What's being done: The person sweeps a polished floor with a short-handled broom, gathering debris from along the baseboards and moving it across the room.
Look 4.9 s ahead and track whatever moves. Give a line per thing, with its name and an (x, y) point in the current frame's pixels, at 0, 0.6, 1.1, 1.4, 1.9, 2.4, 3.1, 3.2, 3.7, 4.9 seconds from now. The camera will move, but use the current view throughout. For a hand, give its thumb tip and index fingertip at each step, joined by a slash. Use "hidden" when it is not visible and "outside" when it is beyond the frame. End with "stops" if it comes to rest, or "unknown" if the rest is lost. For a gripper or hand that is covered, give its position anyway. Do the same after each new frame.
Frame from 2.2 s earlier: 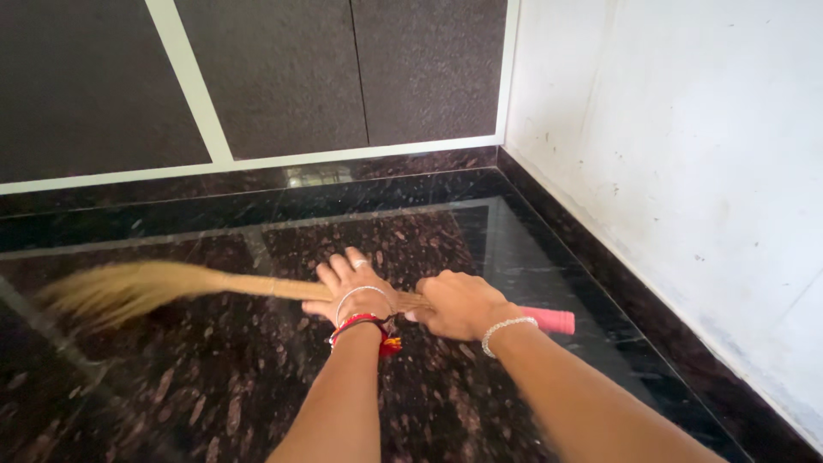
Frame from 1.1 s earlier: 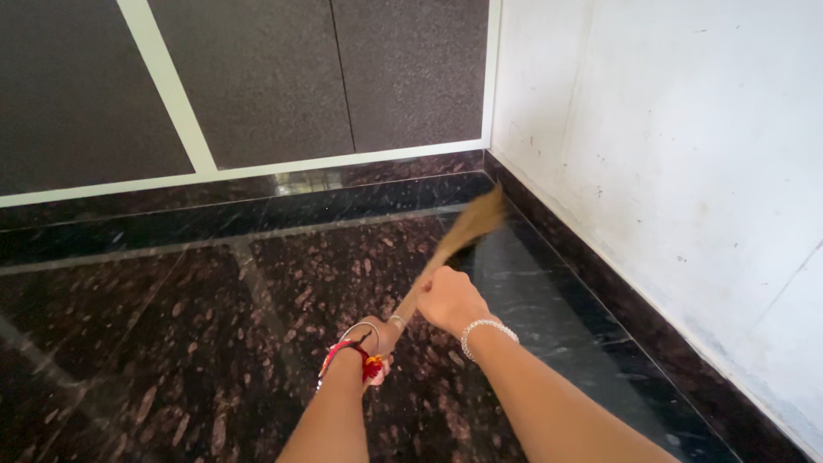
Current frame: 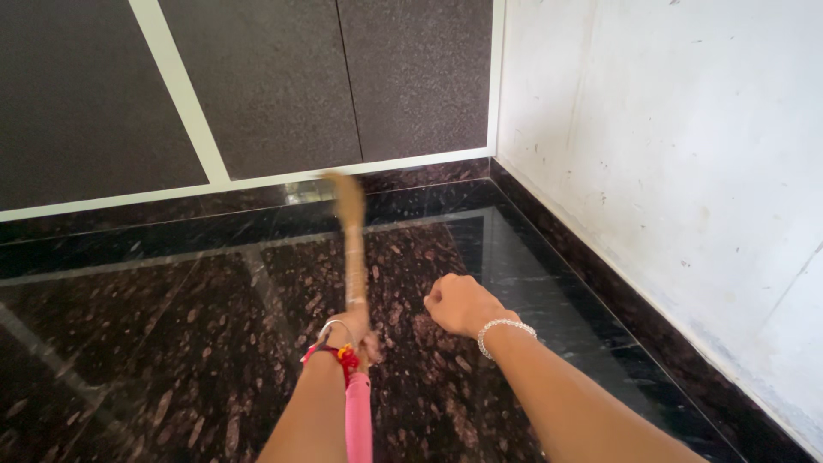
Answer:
straw broom with pink handle: (355, 277) (441, 278) (338, 285) (293, 314) (340, 255) (392, 288) (300, 321) (308, 298) (437, 267) (299, 293)
left hand: (364, 295)/(368, 320) (440, 304)/(445, 322) (357, 296)/(381, 305) (341, 313)/(362, 315) (392, 267)/(395, 280) (405, 310)/(387, 291) (392, 294)/(376, 267) (394, 291)/(376, 267) (390, 306)/(378, 273) (390, 291)/(373, 273)
right hand: (429, 301)/(436, 300) (433, 301)/(442, 306) (419, 298)/(433, 318) (394, 321)/(417, 349) (434, 316)/(437, 294) (444, 320)/(482, 333) (426, 330)/(458, 321) (429, 319)/(460, 314) (477, 303)/(499, 310) (416, 322)/(445, 312)

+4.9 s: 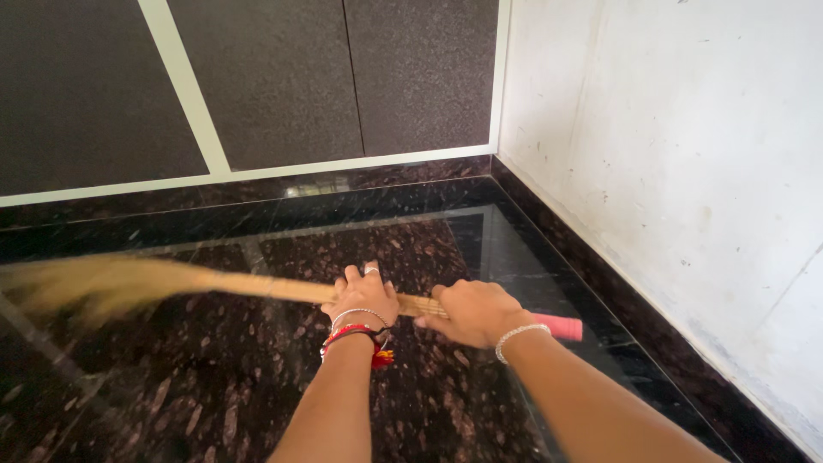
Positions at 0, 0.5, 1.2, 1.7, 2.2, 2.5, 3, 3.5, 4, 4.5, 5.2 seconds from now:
straw broom with pink handle: (296, 291) (435, 249) (332, 302) (310, 300) (463, 252) (468, 267) (330, 312) (285, 328) (410, 252) (437, 271) (329, 298)
left hand: (390, 289)/(372, 270) (392, 298)/(374, 271) (392, 304)/(374, 273) (392, 290)/(376, 269) (394, 298)/(375, 268) (397, 299)/(379, 271) (393, 305)/(379, 273) (388, 294)/(370, 264) (390, 294)/(369, 264) (410, 296)/(400, 312) (377, 310)/(384, 317)
right hand: (418, 321)/(447, 311) (469, 300)/(491, 306) (431, 344)/(464, 356) (431, 330)/(459, 321) (494, 296)/(516, 303) (494, 305)/(518, 336) (415, 346)/(445, 359) (406, 342)/(418, 330) (457, 298)/(484, 304) (461, 309)/(472, 331) (382, 353)/(386, 357)

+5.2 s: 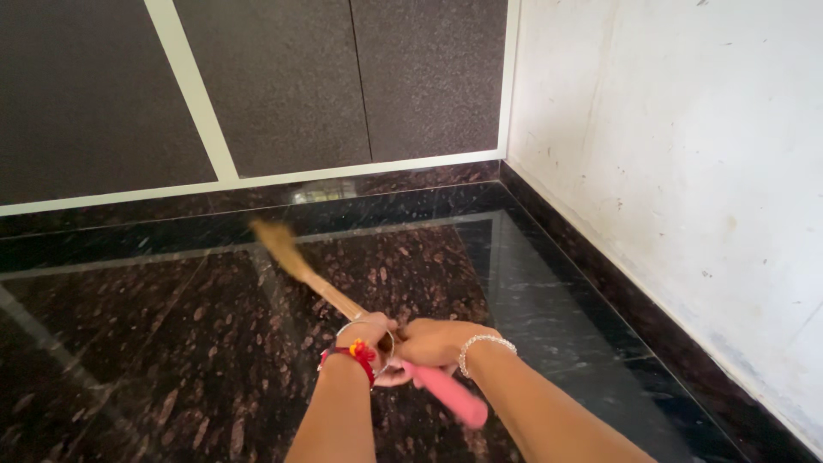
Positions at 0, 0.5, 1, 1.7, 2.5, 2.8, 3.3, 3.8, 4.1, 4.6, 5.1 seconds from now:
straw broom with pink handle: (342, 304) (350, 275) (459, 285) (289, 311) (398, 272) (450, 283) (357, 277) (311, 285) (376, 248) (444, 267) (423, 274)
left hand: (390, 317)/(397, 324) (388, 323)/(385, 329) (429, 337)/(421, 348) (335, 318)/(341, 331) (399, 301)/(398, 326) (440, 320)/(440, 330) (379, 296)/(398, 309) (342, 298)/(360, 306) (406, 278)/(414, 289) (424, 310)/(406, 275) (412, 311)/(401, 286)
right hand: (395, 361)/(399, 365) (412, 275)/(430, 273) (422, 301)/(438, 299) (429, 308)/(444, 308) (437, 290)/(451, 289) (440, 295)/(457, 296) (433, 294)/(441, 318) (387, 325)/(398, 348) (429, 299)/(444, 322) (475, 312)/(486, 324) (470, 325)/(485, 325)

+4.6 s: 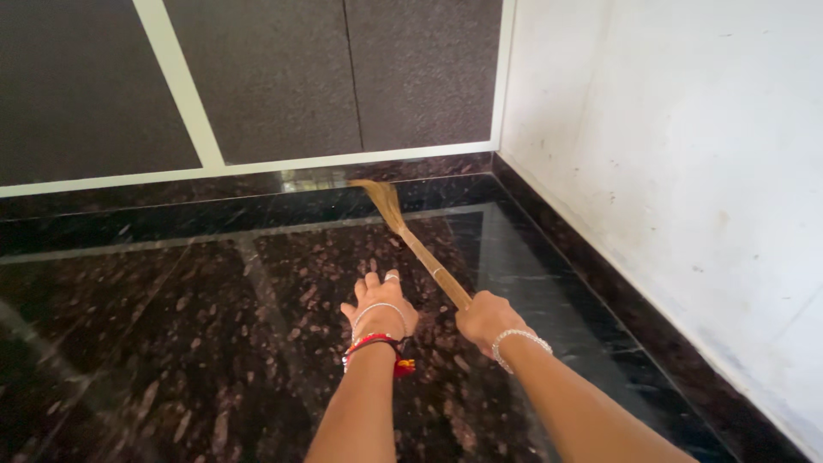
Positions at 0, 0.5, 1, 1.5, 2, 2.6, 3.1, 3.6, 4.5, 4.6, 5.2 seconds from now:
straw broom with pink handle: (431, 264) (408, 271) (289, 321) (285, 288) (409, 275) (274, 351) (297, 283) (410, 272) (254, 298) (248, 286) (380, 283)
left hand: (409, 309)/(390, 273) (397, 311)/(385, 284) (379, 315)/(366, 288) (375, 299)/(358, 276) (373, 297)/(357, 270) (370, 302)/(355, 275) (372, 290)/(357, 274) (376, 300)/(358, 274) (335, 288)/(340, 292) (330, 286)/(332, 286) (370, 311)/(360, 350)
right hand: (463, 312)/(474, 324) (457, 325)/(473, 325) (379, 355)/(405, 342) (387, 329)/(411, 323) (457, 313)/(480, 317) (386, 355)/(430, 368) (402, 320)/(434, 327) (457, 308)/(482, 329) (393, 331)/(408, 333) (375, 313)/(401, 339) (420, 275)/(434, 291)

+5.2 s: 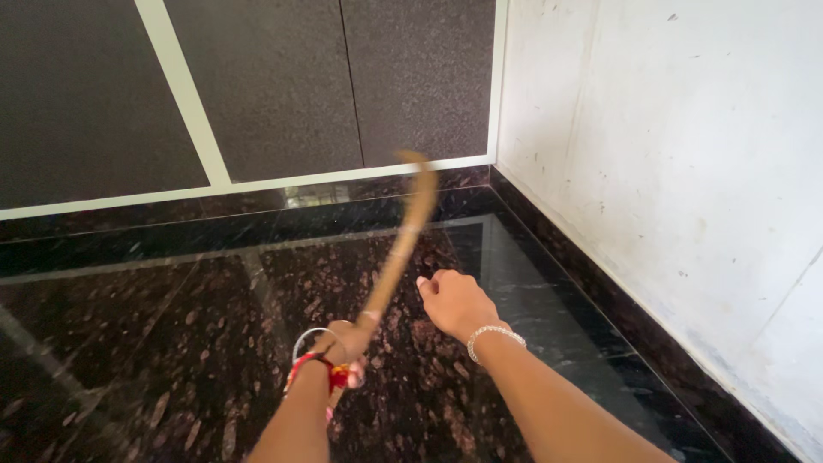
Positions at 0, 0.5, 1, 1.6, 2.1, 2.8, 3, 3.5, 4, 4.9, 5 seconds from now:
straw broom with pink handle: (383, 288) (407, 312) (304, 317) (451, 296) (406, 285) (292, 308) (310, 269) (404, 284) (321, 320) (406, 285) (401, 293)
left hand: (374, 314)/(365, 352) (399, 337)/(403, 357) (330, 332)/(324, 349) (433, 326)/(422, 357) (411, 305)/(421, 324) (326, 304)/(344, 323) (343, 281)/(353, 295) (421, 291)/(400, 290) (395, 305)/(373, 277) (388, 292)/(367, 273) (390, 295)/(367, 268)
right hand: (420, 279)/(434, 294) (425, 299)/(436, 306) (422, 301)/(435, 311) (424, 301)/(437, 308) (423, 319)/(438, 327) (407, 305)/(429, 329) (385, 312)/(399, 342) (451, 313)/(477, 312) (408, 337)/(444, 329) (458, 309)/(486, 319) (453, 312)/(483, 322)

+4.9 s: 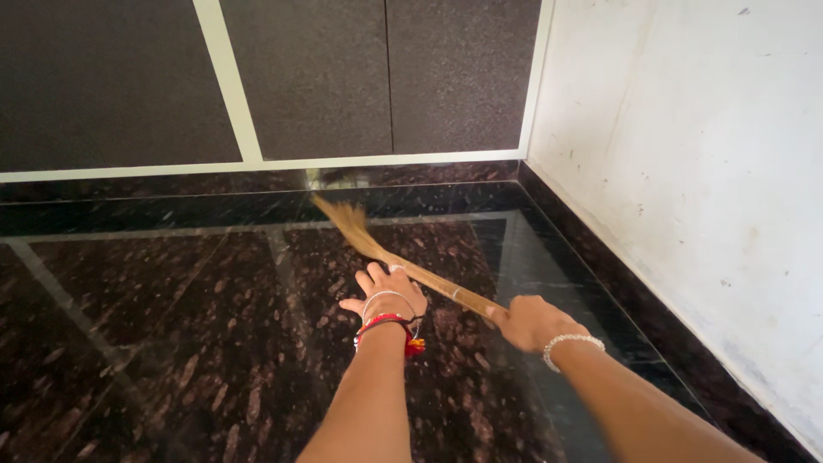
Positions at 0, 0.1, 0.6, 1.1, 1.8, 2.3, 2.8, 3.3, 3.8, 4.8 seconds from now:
straw broom with pink handle: (433, 282) (427, 290) (319, 350) (342, 287) (417, 289) (305, 338) (374, 255) (417, 272) (308, 323) (396, 281)
left hand: (414, 288)/(393, 266) (416, 291)/(393, 262) (408, 295)/(386, 258) (398, 279)/(379, 252) (410, 299)/(387, 267) (396, 300)/(383, 273) (398, 291)/(378, 257) (380, 293)/(363, 256) (328, 298)/(307, 266) (319, 313)/(300, 285)
right hand: (487, 310)/(514, 323) (481, 314)/(511, 326) (437, 359)/(468, 349) (439, 318)/(476, 322) (471, 329)/(506, 330) (429, 345)/(459, 333) (448, 300)/(482, 303) (465, 299)/(493, 306) (393, 339)/(421, 337) (439, 322)/(464, 337)

